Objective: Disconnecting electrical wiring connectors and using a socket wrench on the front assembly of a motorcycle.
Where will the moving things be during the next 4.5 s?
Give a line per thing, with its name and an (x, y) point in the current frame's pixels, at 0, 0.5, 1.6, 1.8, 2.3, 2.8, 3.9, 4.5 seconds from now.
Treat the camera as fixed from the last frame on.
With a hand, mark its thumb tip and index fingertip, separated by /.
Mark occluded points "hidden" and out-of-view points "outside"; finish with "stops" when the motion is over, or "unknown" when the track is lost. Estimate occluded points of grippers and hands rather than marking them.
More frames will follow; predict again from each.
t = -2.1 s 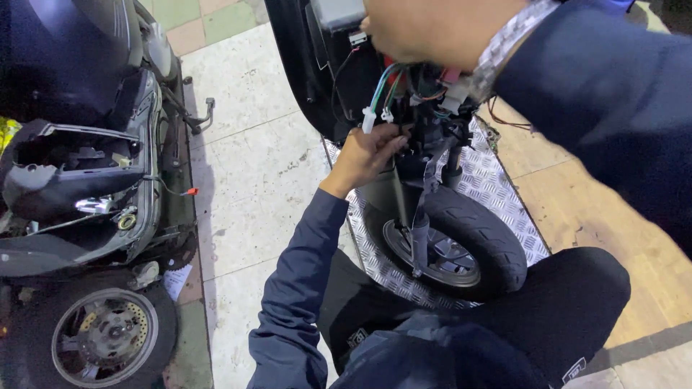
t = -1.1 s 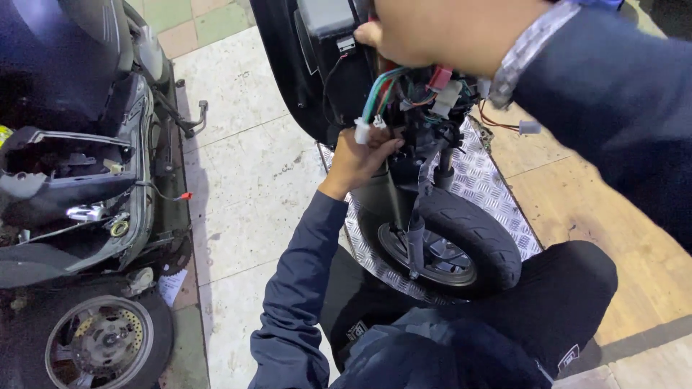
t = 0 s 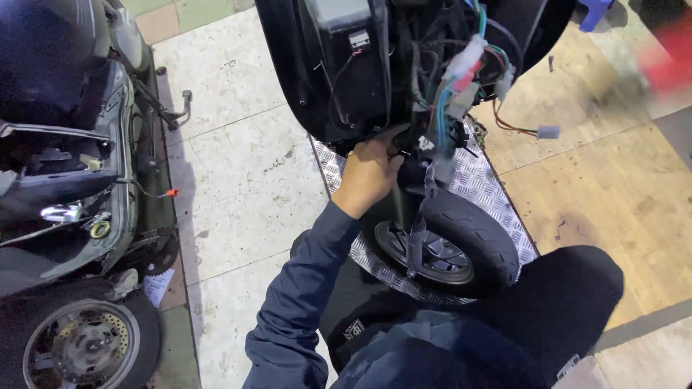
red-handled screwdriver: hidden hidden hidden hidden hidden (586, 157) (490, 190) (490, 190)
scooter front wheel and fork: (437, 242) (429, 233) (415, 232) (416, 232) (454, 225) stops
left hand: (403, 153)/(397, 148) (404, 158)/(395, 154) (348, 163)/(355, 175) (347, 162)/(354, 172) (462, 277)/(465, 278) (488, 210)/(490, 210) outside outside

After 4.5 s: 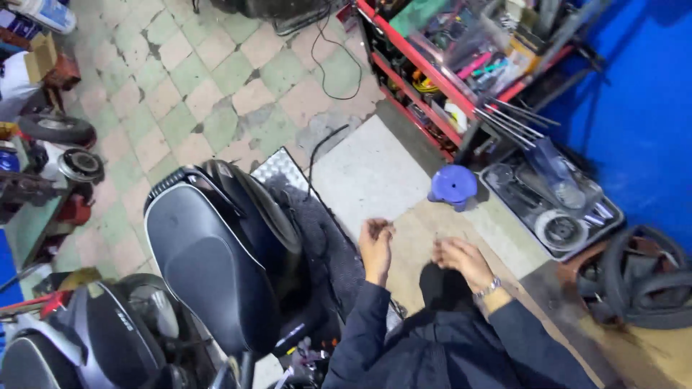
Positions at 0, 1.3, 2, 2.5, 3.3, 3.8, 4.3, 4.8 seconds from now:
ratchet wrench with black handle: hidden (359, 10) (333, 31) (380, 160) (401, 324) outside outside outside
left hand: (386, 234)/(388, 231) (348, 25)/(343, 21) (335, 53)/(342, 50) (350, 159)/(356, 158) (403, 299)/(410, 301) outside outside outside
right hand: (440, 245)/(435, 245) (346, 3)/(347, 7) outside (380, 150)/(385, 168) (402, 346)/(404, 330) outside outside outside

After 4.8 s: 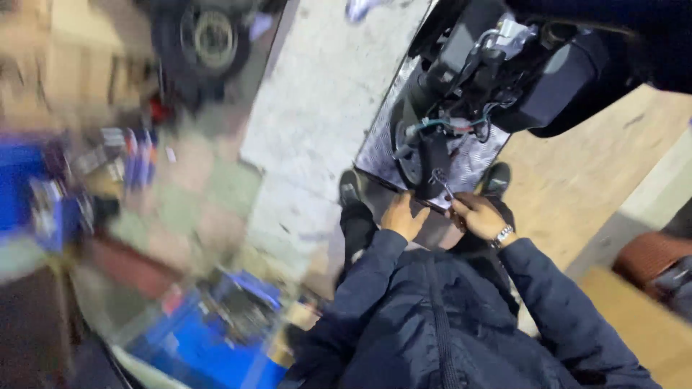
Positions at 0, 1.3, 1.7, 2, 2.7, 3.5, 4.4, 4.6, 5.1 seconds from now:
ratchet wrench with black handle: (450, 196) (444, 140) (417, 134) (435, 143) (432, 140) (428, 132) (431, 131) (428, 130) (423, 126)
left hand: (425, 208)/(411, 192) (434, 125)/(433, 120) (436, 123)/(423, 118) (437, 125)/(424, 120) (434, 120)/(423, 119) (436, 120)/(426, 121) (437, 120)/(428, 119) (435, 121)/(426, 119) (436, 119)/(435, 115)
right hand: (449, 199)/(445, 202) (439, 153)/(445, 148) (398, 144)/(409, 142) (424, 150)/(430, 146) (427, 153)/(430, 145) (419, 141)/(428, 143) (431, 133)/(431, 139) (423, 132)/(426, 133) (419, 132)/(424, 131)

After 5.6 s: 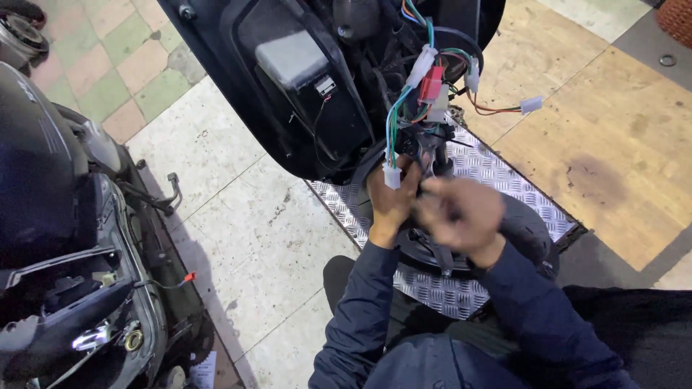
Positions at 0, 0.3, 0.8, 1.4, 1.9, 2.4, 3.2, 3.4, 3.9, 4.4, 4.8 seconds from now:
ratchet wrench with black handle: (423, 182) (442, 173) (461, 149) (415, 184) (417, 183) (417, 185) (463, 143) (410, 191) (412, 186) (415, 192) (424, 186)
left hand: (419, 166)/(418, 166) (422, 164)/(417, 174) (425, 162)/(418, 172) (420, 165)/(415, 170) (418, 162)/(413, 171) (419, 168)/(410, 175) (430, 163)/(421, 174) (422, 167)/(412, 177) (428, 164)/(418, 172) (414, 164)/(410, 180) (421, 165)/(408, 179)
right hand: (427, 192)/(439, 190) (441, 178)/(450, 176) (479, 145)/(473, 144) (415, 198)/(424, 184) (421, 196)/(430, 190) (416, 201)/(425, 192) (497, 132)/(488, 140) (402, 219)/(419, 201) (412, 210)/(418, 202) (413, 216)/(417, 204) (430, 195)/(434, 188)

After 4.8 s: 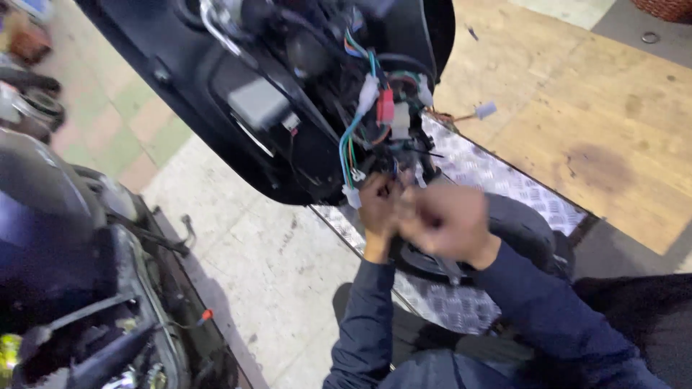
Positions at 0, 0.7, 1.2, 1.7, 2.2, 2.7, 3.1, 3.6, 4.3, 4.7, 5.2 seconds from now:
ratchet wrench with black handle: (409, 194) (426, 166) (418, 184) (433, 158) (417, 172) (421, 170) (422, 163) (428, 160) stops
left hand: (406, 174)/(397, 190) (410, 175)/(402, 189) (404, 178)/(399, 185) (403, 164)/(397, 167) (393, 175)/(392, 176) (397, 173)/(391, 176) (398, 171)/(391, 173) (408, 170)/(391, 173) (407, 169)/(393, 170) stops
right hand: (411, 203)/(414, 196) (421, 176)/(418, 160) (408, 196)/(413, 196) (432, 158)/(433, 144) (421, 176)/(416, 159) (426, 171)/(421, 155) (428, 166)/(422, 151) (432, 161)/(427, 146) (435, 161)/(429, 146) (432, 160)/(428, 145) (426, 161)/(422, 145)

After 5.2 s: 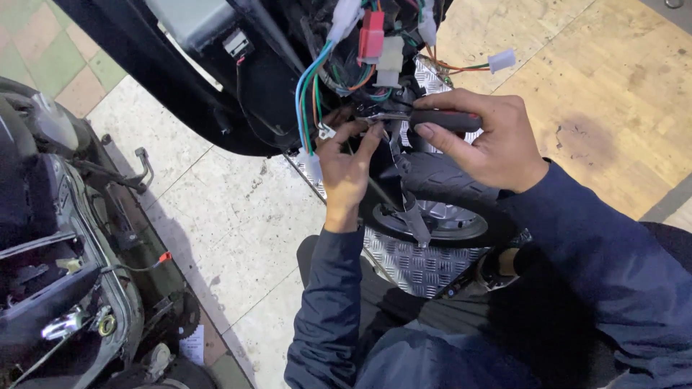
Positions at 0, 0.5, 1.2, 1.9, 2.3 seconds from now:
ratchet wrench with black handle: (416, 118) (419, 121) (446, 108) (419, 133) (415, 134)
right hand: (418, 126)/(416, 104) (425, 128)/(421, 106) (451, 114)/(448, 96) (421, 139)/(418, 120) (422, 144)/(417, 125)

